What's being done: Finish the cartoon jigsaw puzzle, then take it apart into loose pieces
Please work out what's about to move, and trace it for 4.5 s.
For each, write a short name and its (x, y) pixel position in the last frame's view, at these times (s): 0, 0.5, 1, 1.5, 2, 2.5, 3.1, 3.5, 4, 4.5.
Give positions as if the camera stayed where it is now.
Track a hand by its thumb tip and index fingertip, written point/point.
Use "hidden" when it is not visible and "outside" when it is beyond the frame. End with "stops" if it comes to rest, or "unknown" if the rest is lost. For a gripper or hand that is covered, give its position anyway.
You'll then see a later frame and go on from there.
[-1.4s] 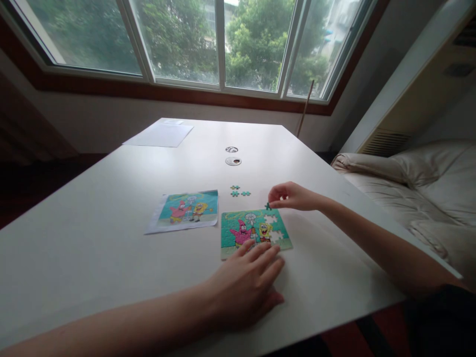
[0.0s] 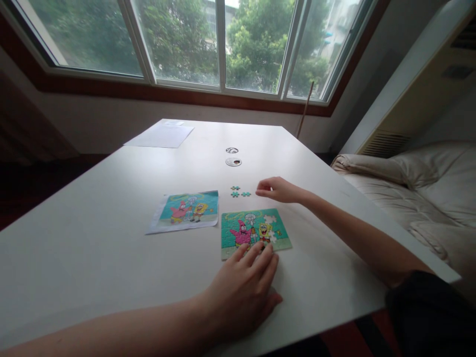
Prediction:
small teal puzzle piece: (235, 188) (235, 187) (243, 194) (272, 231) (272, 234) (274, 235) hidden hidden hidden hidden
small teal puzzle piece: (246, 194) (246, 194) (246, 194) (246, 194) (246, 194) (246, 194) (246, 194) (254, 196) (267, 217) (267, 219)
left hand: (282, 299)/(282, 260) (282, 300)/(282, 265) (281, 299)/(282, 264) (281, 299)/(282, 265) (282, 299)/(281, 265) (281, 299)/(281, 265) (280, 299)/(282, 264) (281, 297)/(282, 266) (279, 278)/(280, 248) (278, 278)/(281, 249)
right hand: (258, 194)/(259, 196) (234, 191)/(234, 188) (247, 198)/(243, 196) (274, 233)/(273, 230) (273, 236)/(272, 230) (273, 234)/(268, 221) (245, 198)/(245, 194) (255, 200)/(251, 197) (268, 217)/(267, 217) (267, 218)/(266, 213)

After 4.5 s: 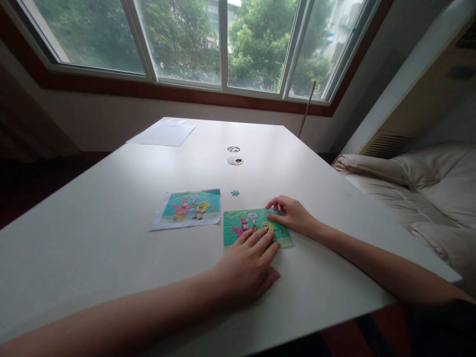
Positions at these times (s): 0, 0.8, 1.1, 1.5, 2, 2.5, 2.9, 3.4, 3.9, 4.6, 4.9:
cartoon jigsaw puzzle: (257, 228) (257, 228) (257, 228) (257, 228) (257, 228) (257, 228) (257, 228) (257, 228) (257, 230) (276, 225) (314, 213)
small teal puzzle piece: (235, 192) (235, 193) (250, 199) (271, 209) (275, 212) (274, 215) (274, 218) hidden hidden hidden hidden
right hand: (269, 216)/(268, 211) (235, 198)/(237, 193) (252, 201)/(252, 198) (274, 212)/(270, 211) (275, 214)/(275, 212) (273, 215)/(275, 216) (274, 217)/(274, 205) (275, 214)/(273, 206) (290, 242)/(278, 213) (306, 234)/(294, 213) (339, 220)/(329, 206)

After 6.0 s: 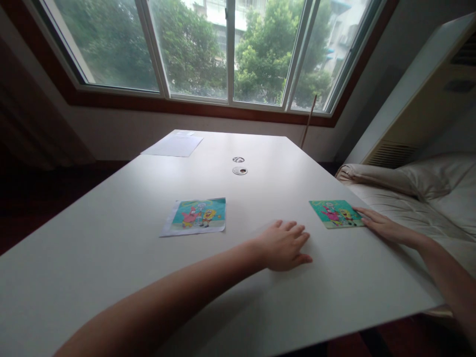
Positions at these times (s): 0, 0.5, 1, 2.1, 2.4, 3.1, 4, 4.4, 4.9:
cartoon reference picture sheet: (197, 216) (202, 214) (251, 191) (325, 189) stops
left hand: (316, 261)/(312, 236) (174, 251)/(182, 231) (233, 229)/(233, 213) (252, 220)/(241, 204) unknown
right hand: (361, 218)/(351, 210) (284, 243)/(273, 222) (262, 210)/(257, 199) (264, 218)/(265, 202) stops

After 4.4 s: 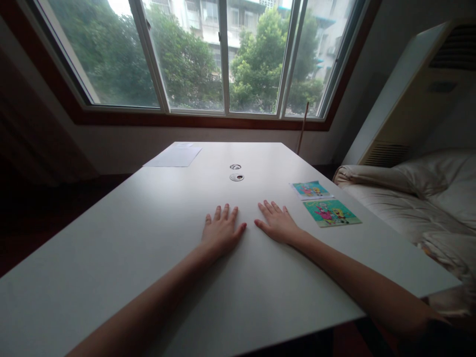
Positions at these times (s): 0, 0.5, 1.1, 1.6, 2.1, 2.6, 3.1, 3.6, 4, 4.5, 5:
cartoon jigsaw puzzle: (332, 212) (332, 212) (332, 212) (323, 214) (295, 223) (262, 233) (252, 248) stops
teal puzzle corner section: hidden hidden hidden hidden hidden (268, 211) (258, 212) (255, 212) (253, 213) (254, 211) (250, 203)

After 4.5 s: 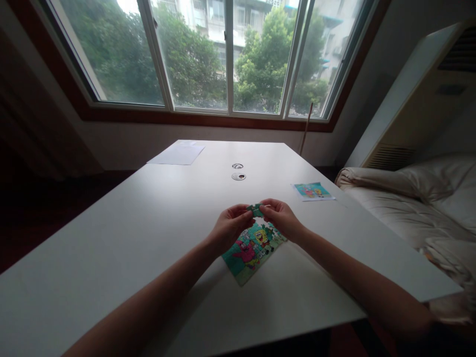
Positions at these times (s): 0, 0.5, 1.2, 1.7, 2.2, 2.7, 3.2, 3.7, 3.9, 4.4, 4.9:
cartoon jigsaw puzzle: (251, 250) (251, 250) (251, 250) (251, 250) (249, 250) (248, 255) (247, 257) (247, 257) (247, 257) (243, 264) (245, 263)
small teal puzzle piece: hidden hidden hidden hidden (264, 228) (262, 217) (257, 210) (261, 211) (261, 211) hidden hidden
left hand: (254, 213)/(251, 210) (247, 205)/(248, 204) (240, 207)/(245, 205) (239, 208)/(248, 201) (247, 221)/(251, 213) (257, 233)/(258, 225) (247, 207)/(247, 212) (248, 219)/(251, 218) (244, 216)/(247, 214) (256, 234)/(260, 231) (245, 216)/(244, 214)
right hand: (260, 207)/(259, 206) (254, 202)/(254, 204) (254, 202)/(253, 201) (258, 202)/(253, 201) (265, 234)/(267, 231) (263, 220)/(263, 221) (259, 211)/(257, 209) (264, 208)/(260, 207) (272, 219)/(270, 217) (265, 222)/(259, 221) (266, 227)/(263, 223)

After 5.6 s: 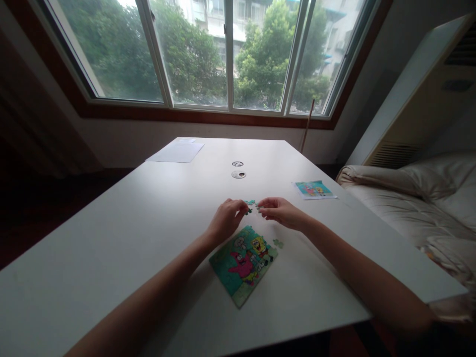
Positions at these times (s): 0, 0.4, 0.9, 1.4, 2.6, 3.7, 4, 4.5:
cartoon jigsaw puzzle: (243, 264) (243, 264) (244, 264) (249, 266) (246, 274) (248, 272) (240, 275) (238, 276)
yellow and green puzzle section: hidden hidden hidden hidden hidden (263, 245) (270, 237) (259, 216)
left hand: (245, 210)/(248, 212) (236, 209)/(236, 211) (242, 246)/(234, 232) (246, 249)/(238, 235) (248, 237)/(245, 235) (240, 261)/(240, 245) (238, 263)/(237, 248) (255, 226)/(254, 226)
right hand: (260, 212)/(257, 208) (276, 236)/(275, 228) (253, 238)/(248, 224) (257, 250)/(252, 231) (253, 246)/(250, 237) (263, 258)/(254, 249) (267, 240)/(261, 233) (257, 211)/(258, 208)

